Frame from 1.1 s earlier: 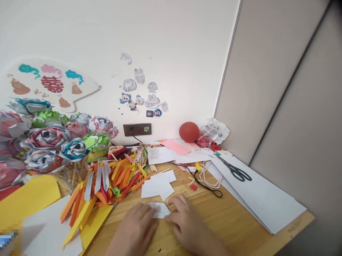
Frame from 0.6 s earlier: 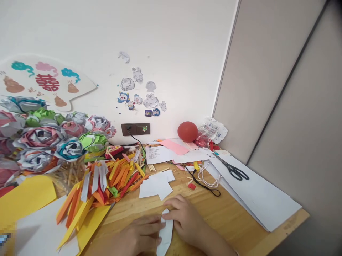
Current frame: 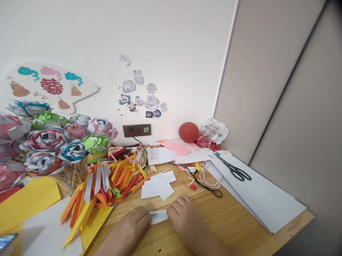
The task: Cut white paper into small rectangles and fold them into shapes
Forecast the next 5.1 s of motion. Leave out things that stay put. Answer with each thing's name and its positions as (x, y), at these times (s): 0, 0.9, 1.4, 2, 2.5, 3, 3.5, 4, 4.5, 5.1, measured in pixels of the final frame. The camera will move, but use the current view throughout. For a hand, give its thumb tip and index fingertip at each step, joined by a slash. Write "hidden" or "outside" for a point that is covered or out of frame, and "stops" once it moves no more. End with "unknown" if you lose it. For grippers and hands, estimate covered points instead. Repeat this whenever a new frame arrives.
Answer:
folded white paper strip: (158, 216) (160, 216) (159, 216) (158, 216) (159, 213) (160, 215) (160, 220) (159, 217) (158, 214) (104, 174)
left hand: (149, 219)/(149, 228) (149, 217)/(147, 225) (148, 216)/(147, 224) (147, 218)/(150, 217) (153, 216)/(154, 220) (150, 212)/(147, 219) (151, 219)/(151, 224) (149, 214)/(148, 226) (147, 215)/(143, 229) (104, 186)/(94, 178)
right hand: (172, 211)/(171, 219) (170, 218)/(172, 221) (162, 220)/(160, 219) (174, 223)/(167, 230) (167, 215)/(166, 221) (170, 210)/(173, 210) (165, 219)/(167, 216) (167, 215)/(165, 223) (168, 213)/(160, 214) (177, 204)/(168, 194)

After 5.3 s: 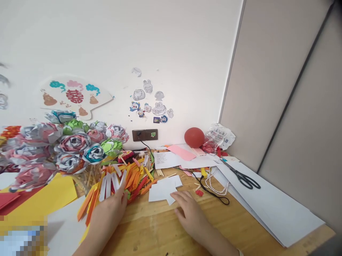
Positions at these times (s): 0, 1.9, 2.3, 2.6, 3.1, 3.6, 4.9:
small white paper rectangle: (169, 194) (170, 212) (171, 208) (171, 212) (175, 212) (175, 209) (174, 213)
left hand: (124, 193)/(124, 182) (177, 249)/(177, 233) (175, 247)/(178, 224) (169, 245)/(179, 223) (167, 247)/(171, 214) (172, 238)/(178, 224) (169, 237)/(175, 222)
right hand: (179, 209)/(169, 195) (181, 217)/(179, 220) (181, 216)/(178, 218) (182, 217)/(178, 218) (182, 210)/(176, 212) (177, 214)/(177, 210) (181, 213)/(174, 210)

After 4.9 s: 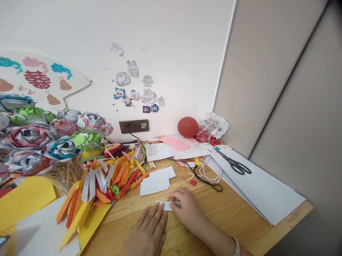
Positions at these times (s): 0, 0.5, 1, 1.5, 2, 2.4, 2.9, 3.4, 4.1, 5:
small white paper rectangle: (167, 206) (167, 205) (168, 205) (168, 204) (171, 206) (171, 204) (158, 193) (160, 201) (155, 217) (156, 225)
left hand: (162, 229)/(168, 214) (156, 229)/(167, 216) (161, 229)/(168, 216) (155, 231)/(168, 213) (162, 232)/(167, 216) (163, 232)/(167, 216) (152, 213)/(151, 195) (157, 216)/(158, 199) (159, 210)/(149, 226) (163, 213)/(162, 231)
right hand: (174, 204)/(167, 202) (174, 204)/(167, 202) (174, 204)/(168, 203) (165, 206)/(168, 201) (181, 211)/(182, 202) (187, 202)/(185, 201) (165, 201)/(166, 204) (156, 209)/(152, 201) (157, 204)/(158, 205) (155, 211)/(158, 214)

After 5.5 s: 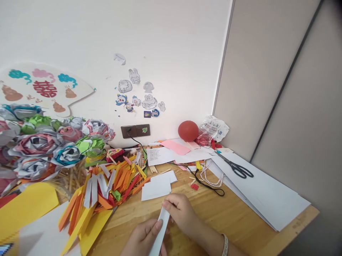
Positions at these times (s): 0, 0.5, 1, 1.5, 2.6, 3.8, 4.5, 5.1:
small white paper rectangle: (160, 229) (159, 224) (159, 218) (158, 220) (159, 200) (150, 219) (154, 211) (157, 217)
left hand: (165, 218)/(165, 237) (163, 221)/(162, 238) (160, 218)/(158, 236) (160, 217)/(151, 234) (144, 218)/(149, 214) (152, 223)/(153, 214) (144, 220)/(148, 231) (153, 233)/(155, 241)
right hand: (162, 202)/(168, 216) (163, 199)/(167, 209) (164, 196)/(168, 208) (163, 196)/(174, 210) (162, 202)/(161, 198) (155, 229)/(145, 215) (153, 240)/(148, 234) (161, 236)/(161, 233)

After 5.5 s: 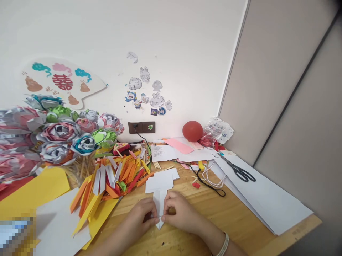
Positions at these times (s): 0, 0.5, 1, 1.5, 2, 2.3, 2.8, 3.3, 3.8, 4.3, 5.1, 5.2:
small white paper rectangle: (160, 208) (160, 207) (160, 207) (158, 207) (160, 215) (164, 212) (158, 203) (158, 202) (158, 204) (157, 200) stops
left hand: (158, 218)/(154, 224) (158, 217)/(156, 222) (156, 216)/(152, 218) (156, 217)/(148, 216) (145, 209)/(162, 206) (154, 210)/(154, 218) (151, 211)/(156, 206) (150, 206)/(150, 211) (156, 213)/(156, 220) (155, 209)/(154, 215) (153, 208)/(152, 214) (152, 207)/(152, 214)
right hand: (162, 220)/(164, 218) (159, 223)/(164, 213) (159, 225)/(165, 210) (158, 228)/(165, 206) (173, 219)/(164, 206) (161, 212)/(161, 205) (164, 201)/(166, 210) (161, 212)/(161, 214) (162, 214)/(161, 216) (160, 209)/(162, 209) (161, 212)/(161, 211) (161, 209)/(161, 210)

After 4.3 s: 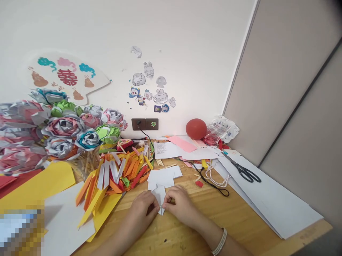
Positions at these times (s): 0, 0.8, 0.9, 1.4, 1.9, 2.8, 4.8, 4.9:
left hand: (158, 205)/(157, 211) (155, 204)/(155, 210) (154, 203)/(155, 210) (156, 203)/(155, 209) (152, 200)/(151, 203) (158, 220)/(163, 206) unknown
right hand: (163, 205)/(164, 205) (163, 208)/(164, 207) (164, 205)/(163, 206) (161, 204)/(163, 205) (160, 202)/(162, 203) (162, 200)/(164, 203) (170, 194)/(164, 195) (168, 197)/(165, 195)

